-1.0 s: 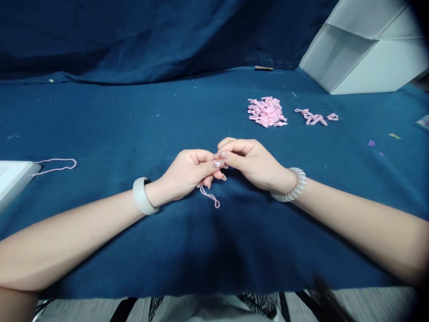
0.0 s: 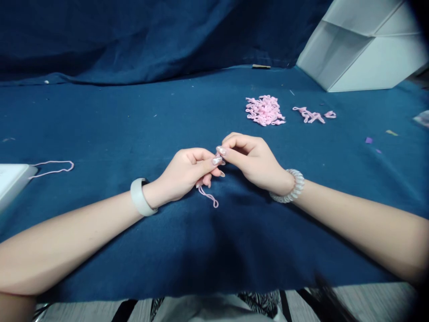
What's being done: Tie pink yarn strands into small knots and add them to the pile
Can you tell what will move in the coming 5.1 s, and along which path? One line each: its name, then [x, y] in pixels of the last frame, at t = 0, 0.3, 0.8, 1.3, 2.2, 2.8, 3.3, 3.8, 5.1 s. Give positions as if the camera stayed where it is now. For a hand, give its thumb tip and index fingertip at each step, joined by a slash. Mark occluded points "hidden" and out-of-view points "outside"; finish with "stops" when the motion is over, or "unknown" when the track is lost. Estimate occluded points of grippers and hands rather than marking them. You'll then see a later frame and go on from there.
pink yarn strand: [205, 193] [205, 193] [204, 192] [199, 172] [211, 179] [212, 176] [215, 174] [219, 166] [219, 166]
left hand: [224, 159]/[219, 171] [224, 159]/[219, 171] [218, 153]/[215, 161] [199, 140]/[203, 144] [215, 151]/[213, 159] [224, 162]/[217, 173] [225, 169]/[222, 177] [227, 171]/[225, 177] [224, 169]/[220, 176]
right hand: [217, 150]/[223, 160] [217, 148]/[224, 160] [222, 143]/[224, 155] [208, 190]/[218, 189] [235, 170]/[241, 177] [226, 165]/[228, 169] [230, 163]/[227, 169] [232, 162]/[227, 172] [227, 168]/[220, 164]

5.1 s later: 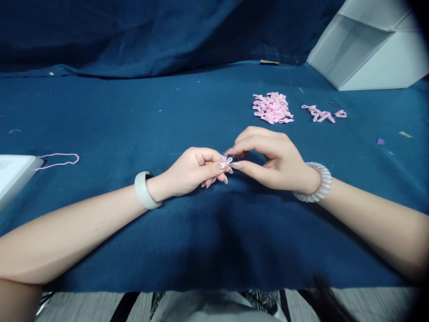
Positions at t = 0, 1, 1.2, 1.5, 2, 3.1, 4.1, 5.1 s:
pink yarn strand: [227, 162] [228, 161] [228, 160] [227, 162] [229, 163] [226, 165] [238, 173] [248, 171]
left hand: [233, 165]/[228, 173] [231, 164]/[227, 172] [232, 165]/[228, 172] [234, 165]/[230, 171] [233, 168]/[228, 174] [235, 173]/[231, 173] [239, 167]/[241, 175] [233, 188]/[240, 190]
right hand: [236, 164]/[229, 160] [236, 162]/[232, 167] [239, 160]/[233, 168] [238, 160]/[233, 168] [233, 170]/[220, 152] [222, 160]/[227, 166] [246, 157]/[244, 167] [253, 144]/[245, 153]

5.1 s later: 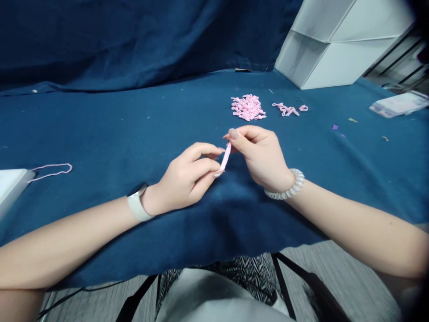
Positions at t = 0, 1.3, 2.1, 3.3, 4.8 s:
pink yarn strand: [226, 157] [214, 150] [217, 156] [215, 159] [217, 161]
left hand: [216, 173]/[222, 174] [217, 157]/[214, 154] [215, 154]/[214, 148] [218, 152]/[207, 144] [221, 161]/[217, 160]
right hand: [226, 134]/[222, 143] [217, 148]/[215, 157] [219, 144]/[220, 154] [215, 154]/[218, 162] [215, 157]/[218, 163]

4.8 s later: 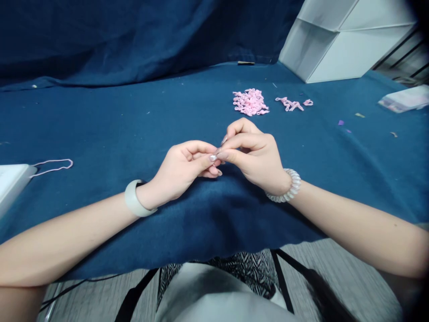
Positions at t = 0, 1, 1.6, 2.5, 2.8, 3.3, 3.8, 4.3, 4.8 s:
pink yarn strand: [217, 157] [214, 160] [222, 170] [216, 155] [217, 158] [215, 160] [220, 178] [218, 186] [214, 187]
left hand: [221, 157]/[217, 156] [224, 165]/[213, 165] [224, 169]/[211, 170] [220, 153]/[210, 156] [221, 154]/[214, 157] [217, 156]/[206, 160] [224, 183]/[217, 180] [218, 188]/[218, 187] [213, 166]/[215, 172]
right hand: [215, 153]/[218, 159] [219, 140]/[215, 143] [213, 159]/[223, 179] [218, 158]/[229, 168] [220, 162]/[235, 174] [220, 162]/[224, 163] [220, 177]/[226, 181] [216, 187]/[224, 185] [217, 186]/[224, 186]

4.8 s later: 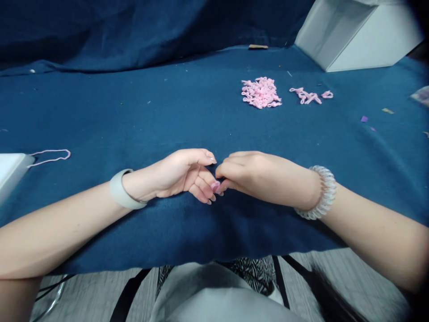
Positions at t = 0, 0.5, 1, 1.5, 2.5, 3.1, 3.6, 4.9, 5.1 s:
pink yarn strand: [217, 187] [215, 199] [214, 181] [214, 172] [220, 157] [221, 155] [221, 151] stops
left hand: [216, 164]/[218, 170] [219, 163]/[222, 179] [221, 160]/[213, 159] [208, 140]/[207, 142] [223, 160]/[218, 163] [222, 157]/[217, 159] [221, 155]/[216, 158] [222, 154]/[220, 155] [223, 154]/[219, 158]
right hand: [220, 185]/[227, 186] [220, 198]/[225, 203] [222, 183]/[228, 189] [213, 174]/[226, 182] [220, 153]/[230, 164] [219, 153]/[229, 164] [218, 150]/[225, 153] [218, 148]/[227, 155] [218, 147]/[227, 154]

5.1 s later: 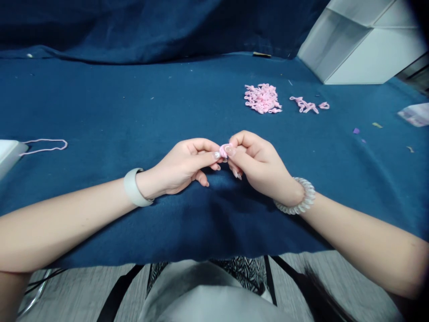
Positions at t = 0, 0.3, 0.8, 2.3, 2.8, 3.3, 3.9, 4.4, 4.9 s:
left hand: [225, 155]/[221, 158] [226, 155]/[220, 157] [225, 156]/[224, 157] [221, 163]/[218, 166] [219, 160]/[216, 162] [229, 159]/[222, 161] [224, 153]/[218, 158] stops
right hand: [222, 147]/[229, 155] [223, 148]/[231, 155] [223, 149]/[231, 155] [223, 154]/[234, 165] [228, 149]/[239, 163] [226, 148]/[233, 162] [218, 159]/[227, 158] [229, 143]/[235, 160] [228, 159]/[220, 139]

